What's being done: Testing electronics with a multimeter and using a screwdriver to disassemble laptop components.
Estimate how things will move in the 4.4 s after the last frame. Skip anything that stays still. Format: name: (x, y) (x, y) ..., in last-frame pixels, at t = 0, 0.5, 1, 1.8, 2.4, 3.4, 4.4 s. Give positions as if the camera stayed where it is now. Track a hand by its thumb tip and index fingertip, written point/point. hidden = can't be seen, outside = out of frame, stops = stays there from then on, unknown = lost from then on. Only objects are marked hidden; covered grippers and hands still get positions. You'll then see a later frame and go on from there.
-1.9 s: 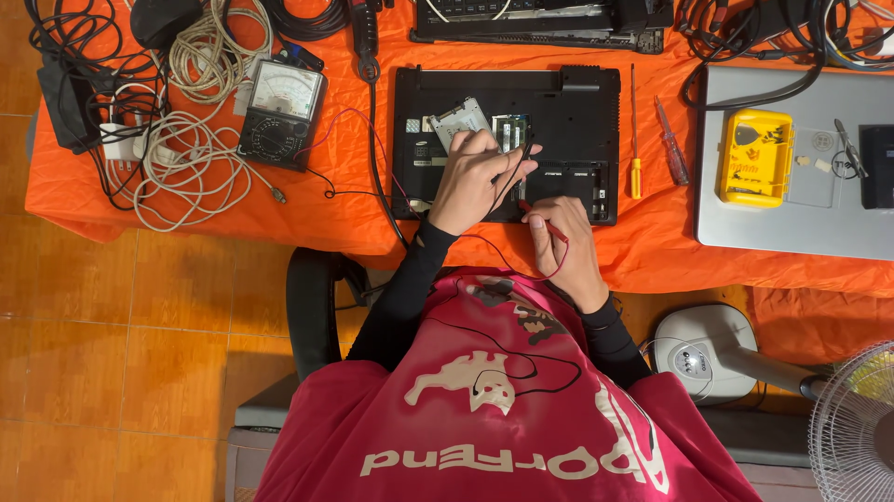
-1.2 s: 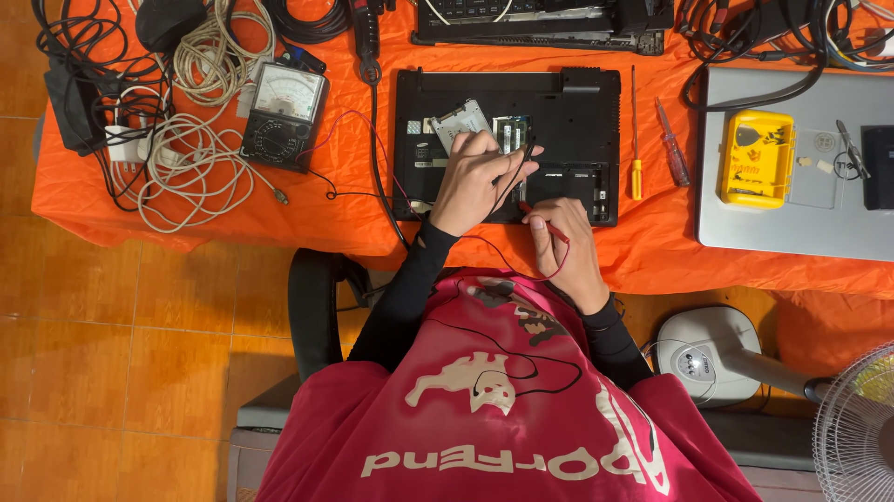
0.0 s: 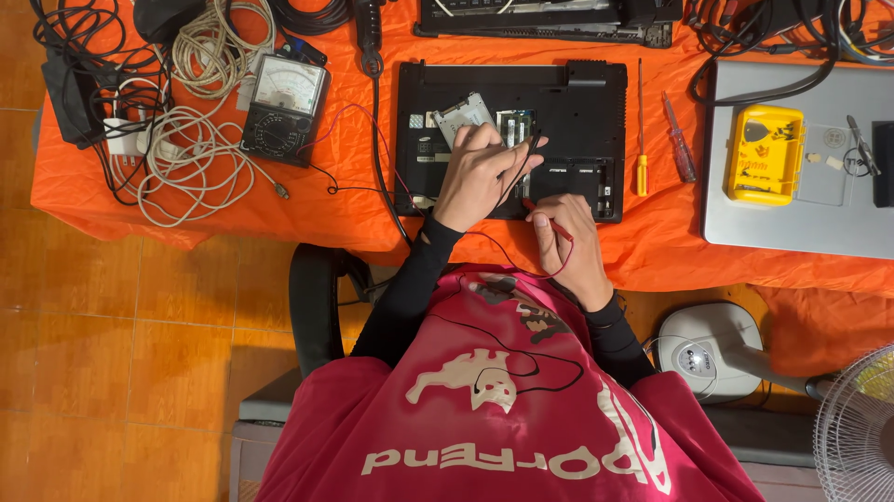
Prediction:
left hand: (537, 160)/(543, 136) (538, 158)/(542, 135) (539, 166)/(536, 155) (535, 167)/(530, 167) (537, 168)/(527, 171) (539, 167)/(530, 171) (539, 168)/(546, 153)

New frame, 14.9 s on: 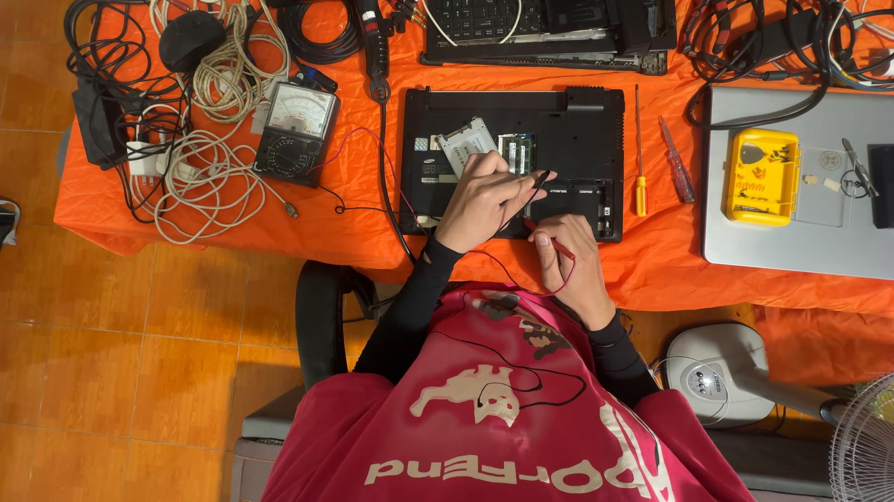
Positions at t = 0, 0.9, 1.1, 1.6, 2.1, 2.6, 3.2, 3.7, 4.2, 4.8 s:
black multimeter probe: (541, 180) (541, 179) (539, 176) (534, 172) (534, 165) (534, 174) (540, 189) (538, 187) (502, 184) (506, 217)
red multimeter probe: (552, 241) (552, 241) (552, 241) (553, 240) (549, 239) (550, 245) (558, 245) (562, 244) (585, 239) (586, 226)
left hand: (539, 195)/(548, 172) (537, 191)/(545, 174) (537, 186)/(542, 178) (541, 187)/(545, 165) (539, 182)/(543, 157) (537, 189)/(540, 175) (544, 204)/(548, 184) (541, 203)/(545, 182) (520, 196)/(522, 185) (520, 218)/(520, 206)
right hand: (538, 233)/(538, 237) (537, 233)/(539, 238) (537, 234)/(539, 238) (538, 231)/(538, 235) (535, 230)/(537, 233) (537, 236)/(537, 241) (543, 236)/(540, 239) (549, 234)/(545, 237) (573, 231)/(566, 222) (576, 215)/(567, 216)

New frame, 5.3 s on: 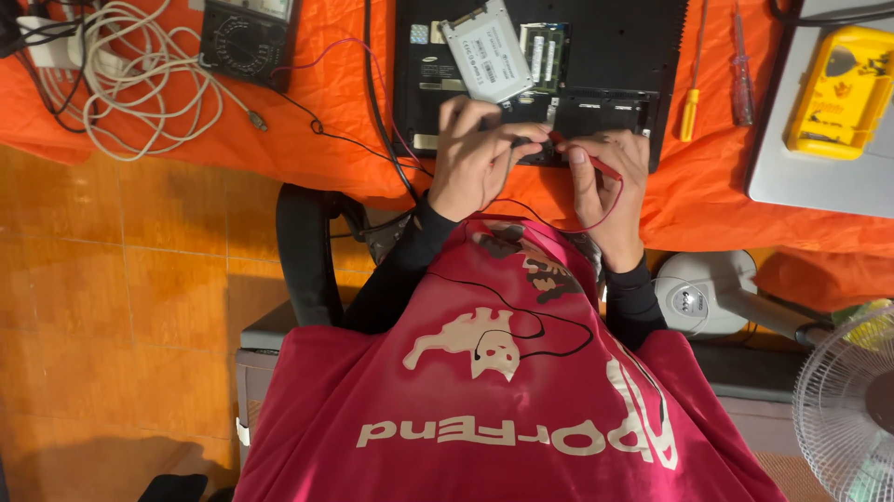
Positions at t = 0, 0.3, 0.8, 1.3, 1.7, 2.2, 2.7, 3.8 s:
black multimeter probe: (520, 141) (525, 151) (499, 135) (457, 134) (445, 120) (467, 134) (457, 129) (454, 130)
red multimeter probe: (590, 158) (587, 168) (594, 166) (561, 159) stops
left hand: (534, 142)/(537, 133) (536, 151)/(541, 140) (520, 144)/(519, 132) (477, 135)/(478, 121) (463, 126)/(462, 111) (485, 135)/(483, 122) (476, 131)/(470, 118) (475, 131)/(471, 118)
right hand: (573, 148)/(568, 149) (565, 153)/(559, 156) (575, 156)/(564, 154) (547, 153)/(538, 140) (548, 151)/(539, 135) (548, 151)/(538, 141) (552, 153)/(545, 132) (548, 156)/(541, 139)

